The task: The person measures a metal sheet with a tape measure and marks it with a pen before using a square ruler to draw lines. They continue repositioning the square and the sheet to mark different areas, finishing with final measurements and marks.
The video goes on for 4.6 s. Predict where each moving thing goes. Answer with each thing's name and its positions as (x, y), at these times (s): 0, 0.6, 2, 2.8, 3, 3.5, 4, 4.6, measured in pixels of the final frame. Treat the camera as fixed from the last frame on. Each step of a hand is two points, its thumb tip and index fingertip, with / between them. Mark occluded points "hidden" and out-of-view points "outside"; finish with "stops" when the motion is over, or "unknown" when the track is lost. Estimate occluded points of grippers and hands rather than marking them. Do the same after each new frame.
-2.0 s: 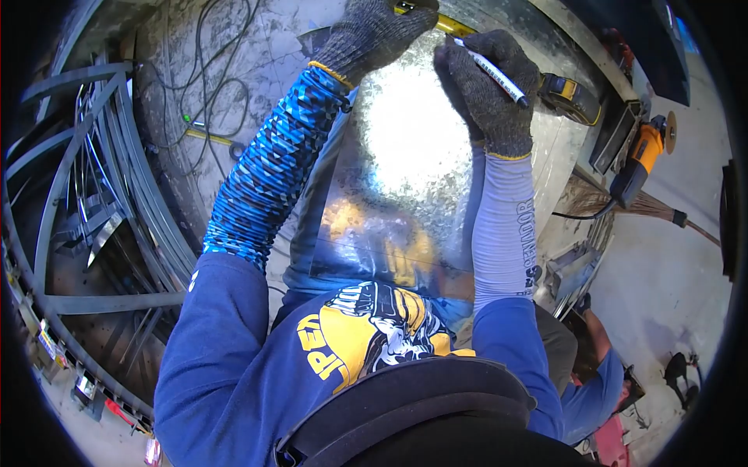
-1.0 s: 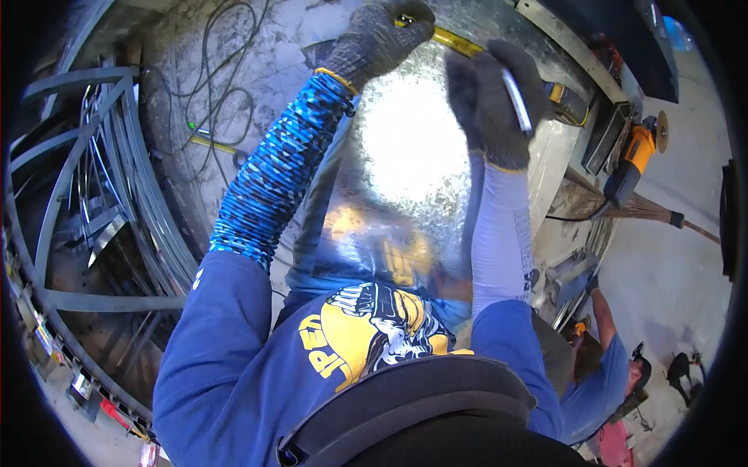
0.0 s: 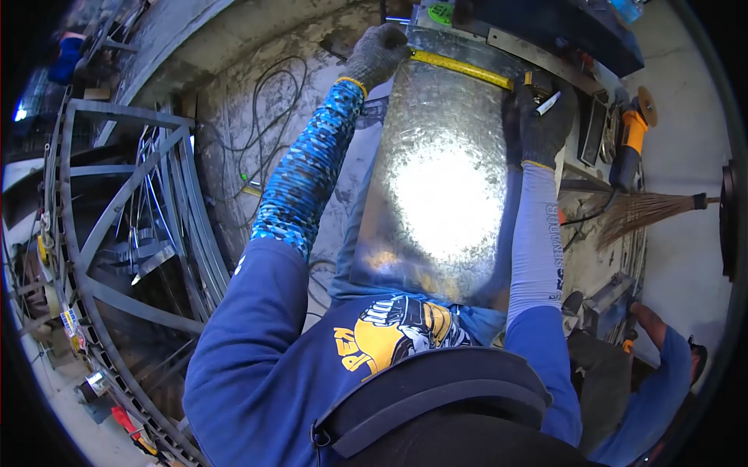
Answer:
yellow and black tape measure: (532, 85) (532, 65) (526, 66) (534, 64) stops
white marker pen: (547, 104) (547, 86) (540, 82) (484, 41) (481, 52) stops
left hand: (409, 50)/(401, 44) (415, 37)/(414, 29) (420, 39)/(420, 32) stops
right hand: (521, 81)/(553, 77) (520, 61)/(557, 54) (516, 58)/(552, 58) (452, 31)/(454, 30) (447, 47)/(454, 43) (443, 53)/(451, 51) stops

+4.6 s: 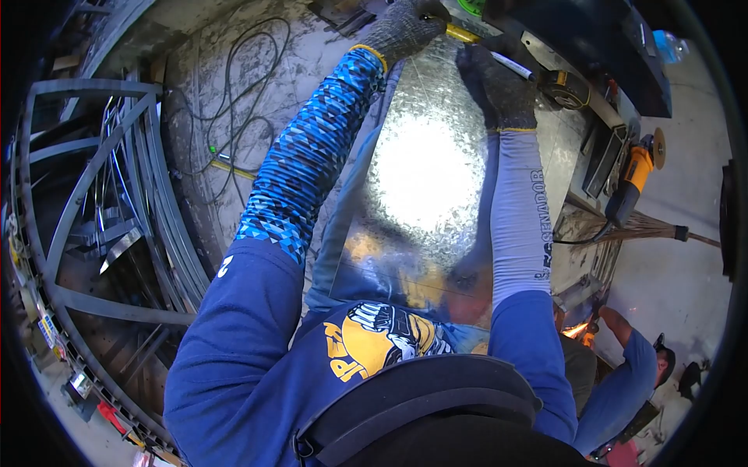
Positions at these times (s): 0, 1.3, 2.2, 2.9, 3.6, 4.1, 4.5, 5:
yellow and black tape measure: (566, 89) (516, 141) (507, 187) (515, 181) stops
white marker pen: (510, 64) (528, 178) (515, 210) (523, 209) stops
left hand: (445, 26)/(445, 17) (417, 97)/(420, 93) (488, 193)/(497, 172) (506, 179)/(512, 165) stops
right hand: (468, 50)/(477, 50) (529, 162)/(535, 157) (499, 207)/(524, 192) (503, 204)/(534, 189) stops

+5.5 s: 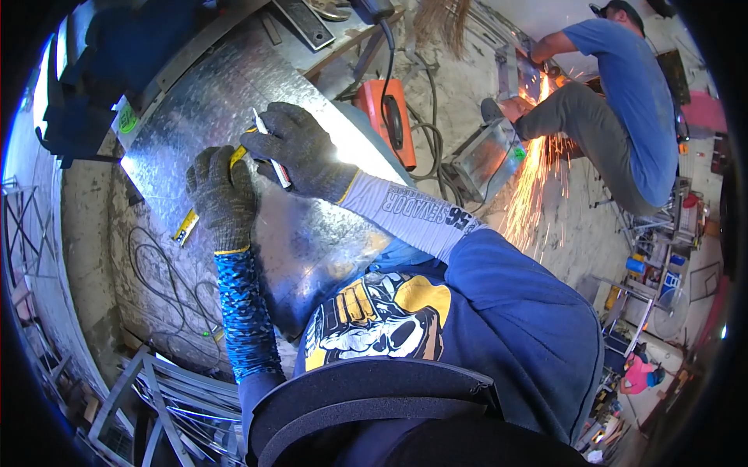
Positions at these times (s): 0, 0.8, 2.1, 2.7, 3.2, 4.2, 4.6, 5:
yellow and black tape measure: (241, 153) (234, 154) (350, 112) (398, 109) outside (273, 38) (258, 44) (273, 27)
white marker pen: (271, 151) (271, 157) (385, 115) (430, 120) outside (285, 19) (267, 25) (290, 1)
steel square ruler with black handle: (222, 23) (222, 23) (222, 23) (235, 21) (209, 17) (240, 216) stops
left hand: (238, 161)/(230, 149) (230, 165)/(220, 149) (101, 182)/(85, 172) (233, 16)/outside (199, 46)/(177, 22) (234, 264)/(212, 250) stops
right hand: (262, 165)/(247, 139) (254, 158)/(241, 143) (349, 123)/(362, 90) (394, 120)/(409, 93) outside (265, 35)/(285, 11) (249, 37)/(255, 1) (266, 12)/outside

